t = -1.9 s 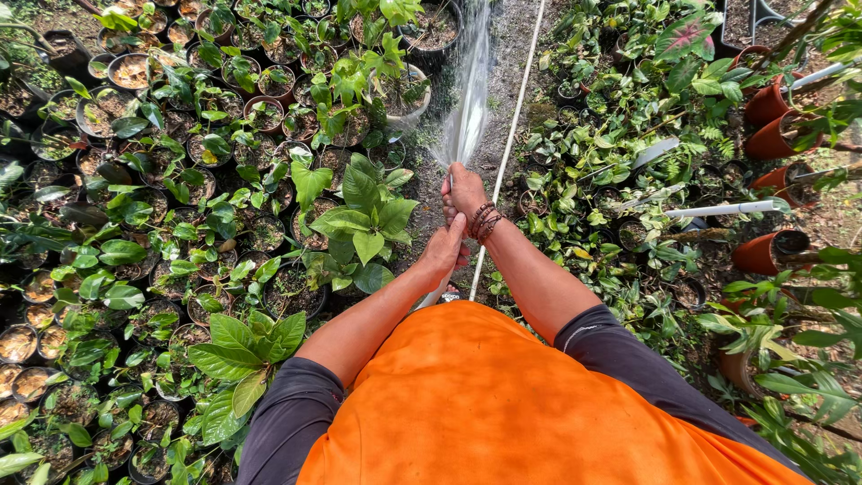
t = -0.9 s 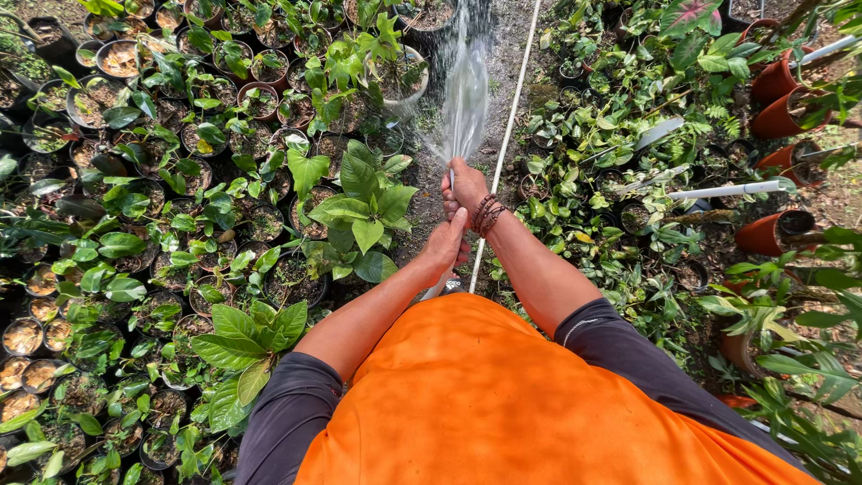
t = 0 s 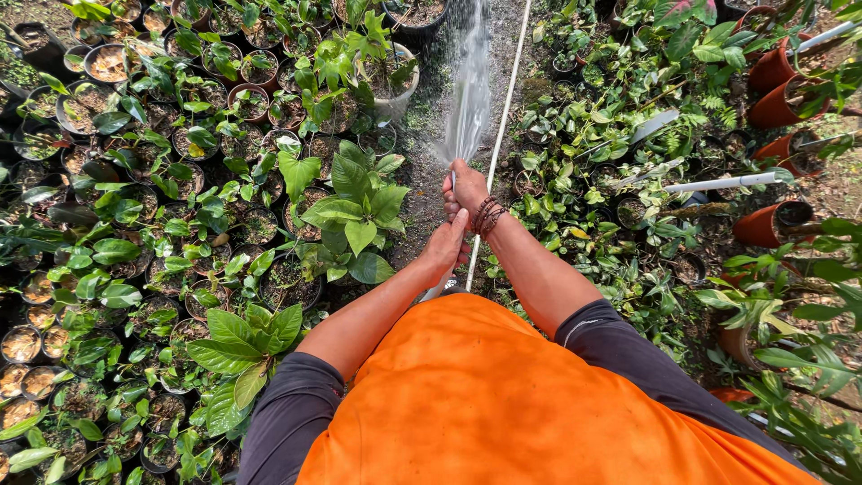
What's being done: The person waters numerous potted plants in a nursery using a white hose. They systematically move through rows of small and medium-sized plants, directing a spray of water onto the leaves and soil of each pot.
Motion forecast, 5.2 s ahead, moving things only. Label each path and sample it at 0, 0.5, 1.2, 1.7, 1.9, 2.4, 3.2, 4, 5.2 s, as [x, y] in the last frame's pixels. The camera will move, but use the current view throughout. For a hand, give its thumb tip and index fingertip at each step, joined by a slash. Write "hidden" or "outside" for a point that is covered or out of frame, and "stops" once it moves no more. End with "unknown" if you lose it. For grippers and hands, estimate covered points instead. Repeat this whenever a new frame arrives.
white garden hose: [436, 287] [449, 272] [477, 216] [494, 185] [499, 165] [492, 98] [473, 4] outside outside
left hand: [463, 211]/[467, 238] [462, 205]/[469, 227] [470, 170]/[486, 188] [472, 137]/[494, 159] [471, 117]/[500, 139] [471, 74]/[498, 97] outside outside outside
right hand: [453, 166]/[449, 187] [446, 157]/[443, 181] [455, 112]/[455, 136] [449, 88]/[454, 117] [451, 74]/[457, 103] [453, 35]/[458, 58] outside outside outside

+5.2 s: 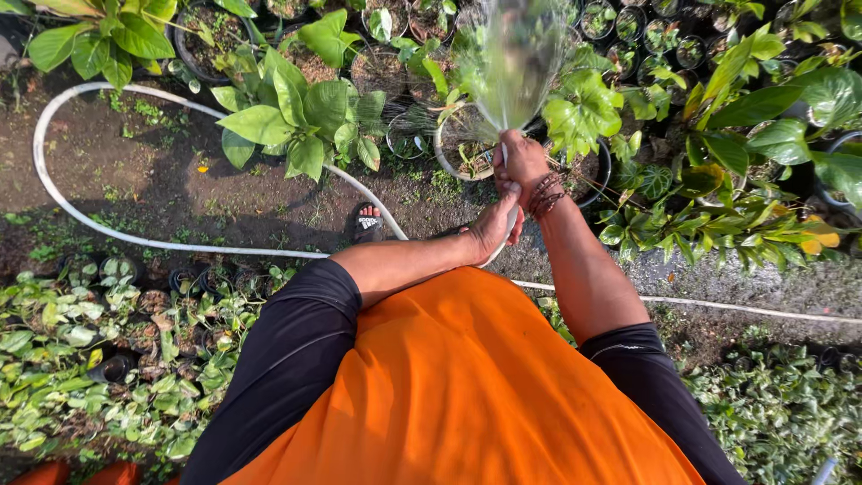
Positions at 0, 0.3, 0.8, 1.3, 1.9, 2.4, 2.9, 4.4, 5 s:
white garden hose: [509, 229] [513, 219] [515, 226] [504, 223] [495, 209] [463, 174] [421, 109] [397, 191] [406, 206]
left hand: [513, 188]/[520, 221] [514, 181]/[523, 213] [512, 184]/[526, 214] [498, 182]/[515, 213] [490, 161]/[508, 193] [469, 139]/[478, 173] [422, 161]/[398, 176] [361, 267]/[335, 266] [354, 270]/[327, 273]
right hand: [503, 135]/[500, 158] [505, 129]/[501, 153] [502, 135]/[498, 161] [486, 131]/[485, 157] [479, 106]/[477, 136] [472, 54]/[464, 83] outside [398, 18]/[403, 61] [460, 81]/[448, 105]

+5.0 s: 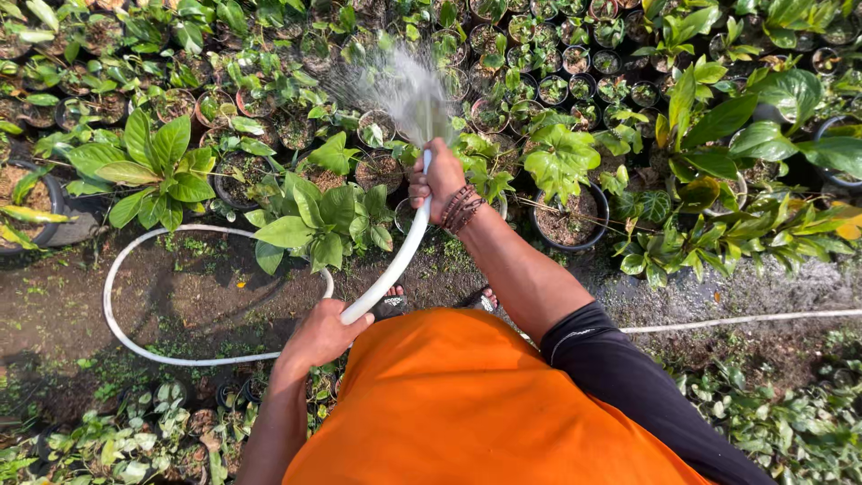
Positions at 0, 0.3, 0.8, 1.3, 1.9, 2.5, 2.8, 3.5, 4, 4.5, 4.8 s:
white garden hose: [405, 253] [420, 254] [448, 268] [492, 266] [566, 271] [639, 274] [701, 269] [843, 258] outside outside outside
left hand: [371, 321]/[348, 330] [384, 311]/[364, 317] [397, 311]/[385, 312] [439, 301]/[436, 299] [514, 302]/[496, 303] [573, 302]/[552, 303] [634, 295]/[609, 294] [776, 284]/[754, 283] outside outside/[858, 282] outside/[844, 284]
right hand: [427, 145]/[422, 164] [459, 141]/[449, 161] [514, 179]/[502, 195] [590, 191]/[565, 205] [668, 195]/[644, 210] [755, 207]/[728, 219] [817, 200]/[791, 214] outside outside outside outside

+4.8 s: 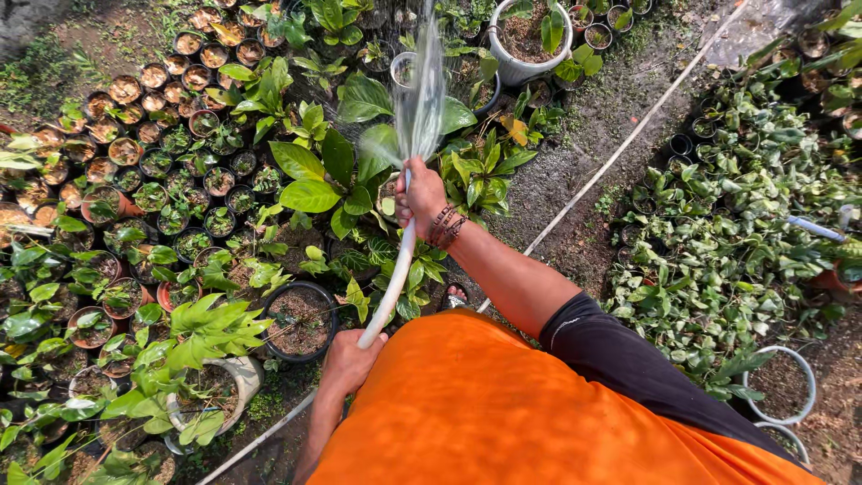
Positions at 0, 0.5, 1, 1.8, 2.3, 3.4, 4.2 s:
white garden hose: [397, 279] [381, 272] [364, 281] [359, 289] [345, 309] [356, 311] [376, 310]
left hand: [384, 335]/[377, 343] [370, 323]/[359, 337] [365, 331]/[353, 346] [355, 349]/[347, 361] [344, 366]/[336, 377] [337, 373]/[332, 379] [348, 368]/[341, 375]
right hand: [407, 162]/[403, 187] [398, 142]/[392, 168] [349, 145]/[351, 172] [342, 172]/[344, 196] [321, 191]/[324, 214] [370, 201]/[365, 222] [411, 205]/[401, 225]

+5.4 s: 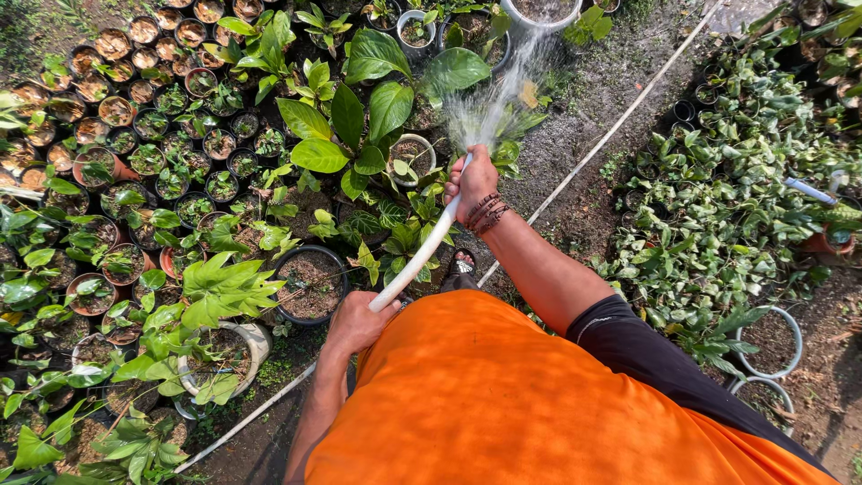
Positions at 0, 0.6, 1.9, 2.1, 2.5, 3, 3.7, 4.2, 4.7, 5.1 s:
white garden hose: [424, 252] [417, 254] [423, 269] [425, 270] [425, 270] [423, 274] [405, 281] [394, 288] [402, 297] [389, 298]
left hand: [397, 305]/[386, 312] [391, 310]/[381, 320] [391, 317]/[382, 318] [391, 318]/[381, 319] [392, 315]/[381, 317] [390, 318]/[380, 321] [369, 329]/[357, 331] [360, 339]/[345, 342] [365, 338]/[353, 341] [354, 349]/[340, 354]
right hand: [474, 148]/[460, 166] [453, 150]/[443, 169] [480, 176]/[469, 190] [480, 180]/[470, 193] [493, 175]/[480, 188] [491, 179]/[478, 193] [456, 189]/[448, 202] [435, 197]/[430, 210] [447, 217]/[442, 228] [421, 209]/[417, 224]

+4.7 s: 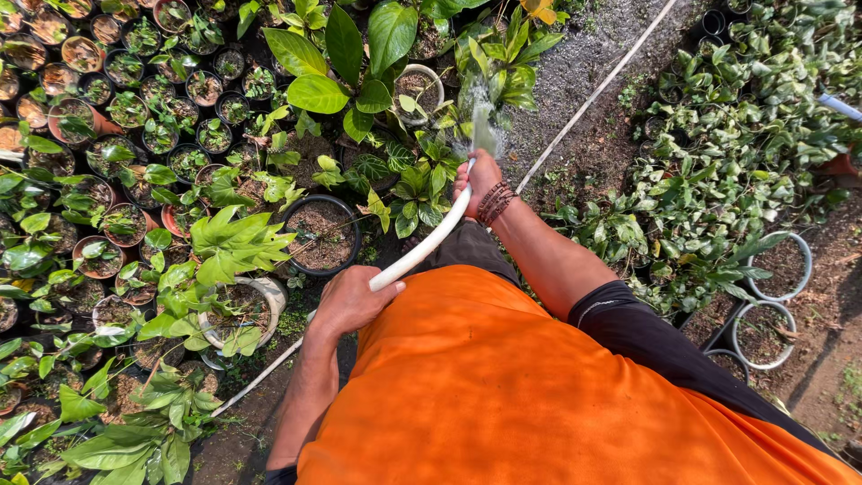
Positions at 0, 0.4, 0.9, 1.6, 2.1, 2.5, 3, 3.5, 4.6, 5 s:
white garden hose: [431, 242] [419, 244] [405, 246] [407, 253] [414, 261] [418, 276] [444, 257] [397, 242] [445, 150] [478, 91]
left hand: [401, 285]/[387, 289] [391, 297]/[375, 303] [384, 306]/[369, 311] [383, 313]/[367, 321] [392, 308]/[372, 319] [391, 313]/[370, 331] [413, 285]/[395, 301] [383, 301]/[367, 331] [438, 213]/[424, 246] [472, 151]/[458, 189]
right hand: [470, 154]/[466, 166] [443, 147]/[440, 163] [416, 136]/[415, 155] [412, 162]/[413, 177] [415, 180]/[417, 192] [411, 212]/[414, 223] [459, 182]/[458, 194] [369, 136]/[372, 157] [423, 33]/[426, 61] outside

